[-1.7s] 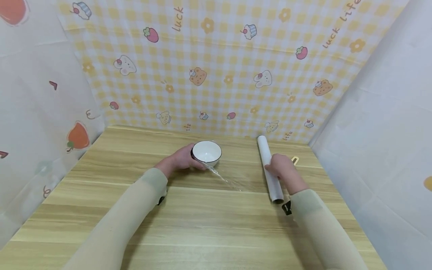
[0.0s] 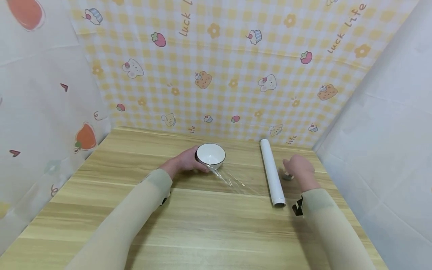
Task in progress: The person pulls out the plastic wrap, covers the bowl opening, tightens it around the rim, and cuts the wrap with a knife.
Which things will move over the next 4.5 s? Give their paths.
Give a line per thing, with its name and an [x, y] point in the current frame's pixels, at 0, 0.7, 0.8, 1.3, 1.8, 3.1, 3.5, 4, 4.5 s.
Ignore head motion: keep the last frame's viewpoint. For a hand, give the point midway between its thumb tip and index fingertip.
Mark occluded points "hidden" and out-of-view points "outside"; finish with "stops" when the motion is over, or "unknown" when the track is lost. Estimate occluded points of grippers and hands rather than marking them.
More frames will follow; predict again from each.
yellow utility knife: [292, 172] [293, 169] [293, 168] [296, 156] [296, 151] stops
right hand: [286, 168] [290, 175] [290, 175] [292, 164] [293, 155] [292, 150] [291, 149] stops

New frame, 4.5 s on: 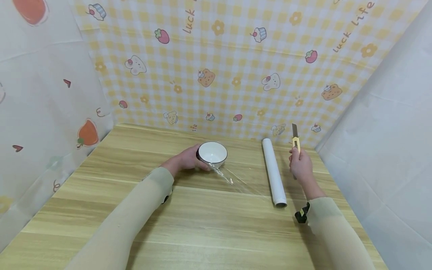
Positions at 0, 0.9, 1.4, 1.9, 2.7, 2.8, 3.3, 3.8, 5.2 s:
yellow utility knife: [297, 150] [296, 151] [292, 150] [279, 153] [271, 154] [271, 155] [268, 155] [268, 157] [262, 160]
left hand: [206, 158] [206, 158] [209, 133] [242, 133] [246, 149] [246, 149] [245, 149] [246, 145] [245, 149]
right hand: [291, 150] [290, 152] [285, 150] [277, 151] [268, 153] [268, 154] [266, 155] [264, 156] [259, 164]

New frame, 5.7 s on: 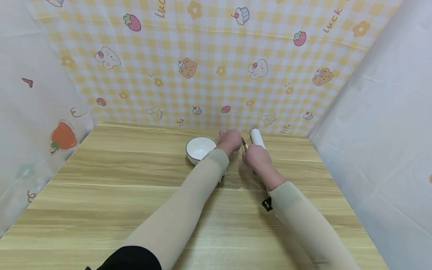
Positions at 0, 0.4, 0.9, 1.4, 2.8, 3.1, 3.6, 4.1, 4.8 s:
yellow utility knife: [249, 154] [248, 154] [249, 156] [253, 158] [259, 173] [262, 181] [260, 173] [266, 190] [271, 204]
left hand: [235, 142] [235, 142] [235, 140] [234, 138] [235, 133] [236, 132] [235, 129] stops
right hand: [247, 157] [246, 158] [247, 158] [251, 159] [255, 174] [259, 182] [256, 174] [263, 195] [268, 206]

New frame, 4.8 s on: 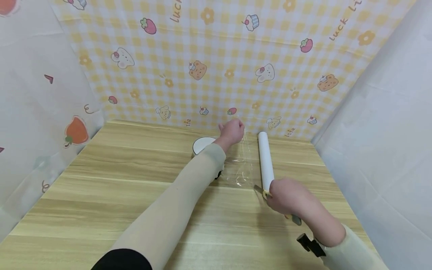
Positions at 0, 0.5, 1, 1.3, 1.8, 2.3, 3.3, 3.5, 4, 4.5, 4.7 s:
yellow utility knife: [276, 202] [279, 207] [282, 195] [271, 176] [269, 183] [278, 198] [271, 186] [270, 178] [269, 170] [269, 160] [270, 155]
left hand: [241, 127] [240, 126] [238, 125] [239, 125] [237, 122] [237, 121] [228, 118] [222, 119] [206, 123] [197, 129] [198, 136]
right hand: [272, 204] [275, 210] [276, 199] [267, 178] [261, 182] [269, 198] [267, 188] [266, 180] [265, 171] [266, 159] [268, 154]

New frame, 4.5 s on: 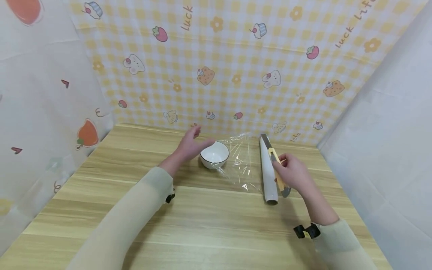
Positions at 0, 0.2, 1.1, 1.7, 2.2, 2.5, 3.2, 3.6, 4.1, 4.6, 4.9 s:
yellow utility knife: [276, 164] [277, 159] [277, 148] [283, 142] [291, 136] [294, 137] [295, 140] [293, 141] [293, 143] stops
left hand: [204, 133] [205, 139] [207, 158] stops
right hand: [273, 162] [275, 158] [277, 149] [279, 138] [285, 135] [289, 136] [290, 140] [289, 141] stops

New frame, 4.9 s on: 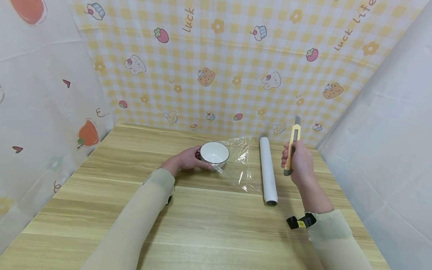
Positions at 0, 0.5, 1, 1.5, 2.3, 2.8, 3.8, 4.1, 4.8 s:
yellow utility knife: [293, 146] [298, 140] [297, 142] [295, 143] [292, 147] [296, 159] [299, 168] stops
right hand: [288, 145] [295, 133] [292, 143] [290, 146] [290, 147] [295, 161] [300, 173] unknown

